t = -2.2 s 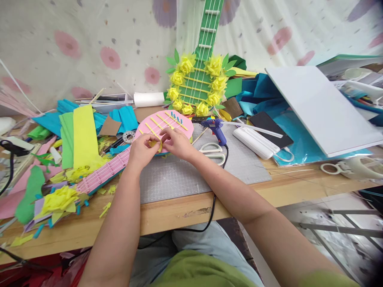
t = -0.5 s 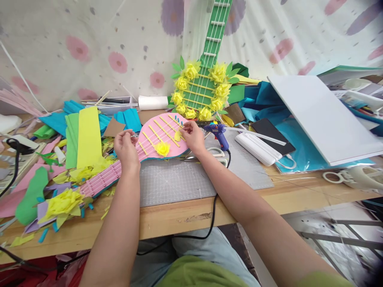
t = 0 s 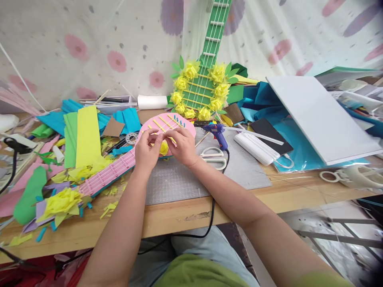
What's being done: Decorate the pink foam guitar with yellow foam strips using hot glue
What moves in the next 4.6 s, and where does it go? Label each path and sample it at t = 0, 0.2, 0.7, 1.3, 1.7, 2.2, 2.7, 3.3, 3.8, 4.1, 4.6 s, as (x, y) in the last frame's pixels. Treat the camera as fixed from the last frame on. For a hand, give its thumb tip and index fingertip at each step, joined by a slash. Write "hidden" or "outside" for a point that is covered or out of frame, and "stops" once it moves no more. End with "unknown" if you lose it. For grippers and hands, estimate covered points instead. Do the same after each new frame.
blue hot glue gun: (217, 131) (217, 131) (217, 131) (220, 127) (199, 136) (193, 139) (193, 138) (202, 131) (216, 127) (215, 128) (219, 129)
small yellow petal piece: (161, 135) (161, 135) (154, 137) (158, 137) (161, 138) (162, 138) (163, 138) (163, 138) (157, 136) (159, 138) hidden
left hand: (163, 135)/(160, 132) (162, 137)/(158, 133) (155, 136)/(153, 134) (158, 138)/(157, 137) (158, 139)/(158, 138) (159, 139)/(159, 138) (160, 140)/(160, 139) (160, 140)/(160, 138) (155, 138)/(153, 132) (156, 139)/(153, 129) (170, 140)/(172, 120)
right hand: (167, 136)/(163, 137) (166, 139)/(160, 138) (210, 150)/(217, 153) (213, 131)/(216, 133) (191, 142)/(192, 143) (185, 146)/(184, 142) (185, 145)/(183, 140) (193, 136)/(194, 134) (210, 131)/(214, 134) (211, 136)/(222, 132) (183, 142)/(185, 134)

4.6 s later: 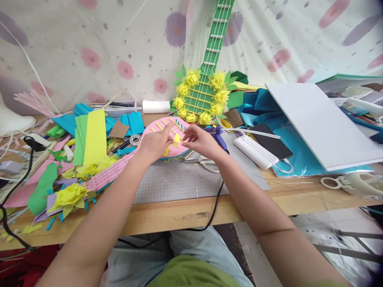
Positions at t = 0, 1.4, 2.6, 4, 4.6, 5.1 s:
small yellow petal piece: hidden (176, 138) (182, 140) (167, 148) (166, 148) hidden
left hand: (170, 142)/(172, 123) (173, 141)/(172, 122) (168, 151)/(168, 150) (163, 149)/(164, 149) (164, 149)/(165, 149) (160, 141)/(163, 135)
right hand: (182, 144)/(184, 136) (176, 141)/(179, 136) (183, 144)/(184, 143) (170, 148)/(171, 146) (171, 151)/(167, 145) (173, 145)/(175, 135)

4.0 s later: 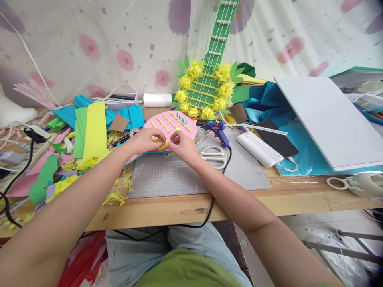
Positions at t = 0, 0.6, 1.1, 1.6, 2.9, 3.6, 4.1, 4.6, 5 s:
blue hot glue gun: (217, 128) (217, 128) (217, 128) (217, 128) (217, 128) (217, 129) (228, 121) (217, 132) (218, 132)
small yellow petal piece: hidden hidden hidden hidden hidden (187, 128) (190, 133) (187, 137) (188, 137)
left hand: (163, 143)/(164, 144) (163, 143)/(164, 144) (160, 135)/(163, 129) (162, 133)/(170, 123) (173, 125)/(173, 126) (186, 130)/(185, 126) (188, 135)/(186, 134) (186, 137)/(184, 137) (187, 137)/(184, 137)
right hand: (170, 143)/(171, 141) (171, 146)/(167, 139) (173, 140)/(175, 130) (191, 132)/(189, 131) (193, 133)/(190, 132) (212, 137)/(218, 135) (220, 126)/(219, 132) (212, 140)/(217, 146) (211, 139)/(218, 145)

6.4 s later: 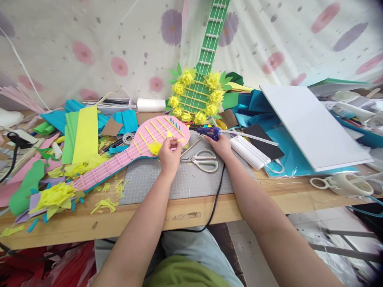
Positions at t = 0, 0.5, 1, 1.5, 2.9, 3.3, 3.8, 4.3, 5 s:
small yellow petal piece: (181, 141) (180, 139) (185, 139) (189, 143) stops
left hand: (181, 142)/(177, 140) (178, 139)/(172, 138) (182, 141)/(177, 134) (189, 144)/(183, 140) (161, 154)/(157, 148) (154, 151)/(157, 150) (156, 151)/(157, 152) (126, 121)/(125, 124) (118, 121)/(117, 130)
right hand: (205, 136)/(211, 138) (210, 143)/(219, 141) (184, 141)/(187, 142) (187, 148)/(190, 146) (189, 145)/(193, 144) stops

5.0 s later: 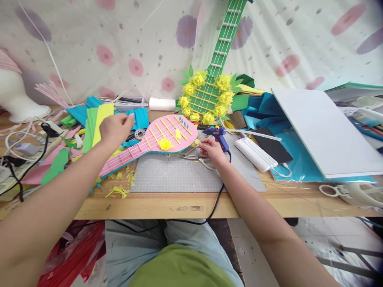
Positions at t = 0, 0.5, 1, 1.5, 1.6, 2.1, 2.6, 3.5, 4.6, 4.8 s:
small yellow petal piece: (197, 142) (198, 142) (195, 143) (177, 137) (173, 138) (168, 143) (167, 142) (167, 142) hidden hidden
left hand: (133, 117)/(131, 125) (176, 150)/(180, 140) (171, 146)/(171, 147) (168, 143)/(167, 145) (167, 143)/(167, 145) (166, 144)/(167, 146) (166, 144)/(166, 145) (166, 143)/(166, 145) (157, 131)/(158, 132) (160, 127)/(160, 125)
right hand: (197, 143)/(201, 143) (197, 143)/(201, 143) (196, 144)/(200, 142) (180, 141)/(177, 136) (176, 142)/(173, 136) (174, 143)/(170, 137) (171, 142)/(169, 137) (170, 144)/(166, 136) (192, 136)/(193, 129) (204, 137)/(204, 132)

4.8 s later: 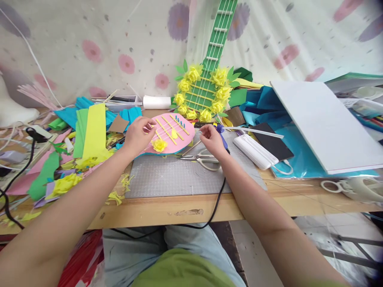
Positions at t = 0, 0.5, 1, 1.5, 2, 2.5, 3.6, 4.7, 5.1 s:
blue hot glue gun: (218, 130) (218, 130) (218, 130) (217, 129) (205, 131) (198, 136) (216, 129) (214, 132) (214, 132)
small yellow petal piece: hidden hidden hidden (168, 132) (172, 132) (172, 133) (175, 134) (141, 141) (142, 145)
left hand: (154, 128)/(154, 125) (175, 132)/(174, 128) (173, 124)/(170, 124) (167, 130)/(161, 125) (169, 132)/(164, 127) (173, 132)/(167, 128) (177, 133)/(171, 128) (140, 141)/(131, 141) (142, 146)/(129, 144)
right hand: (201, 137)/(201, 131) (202, 143)/(197, 143) (223, 148)/(224, 145) (211, 135)/(215, 135) (197, 140)/(200, 143) (191, 144)/(190, 140) (211, 135)/(215, 135) (190, 153)/(194, 150) (164, 151)/(164, 142)

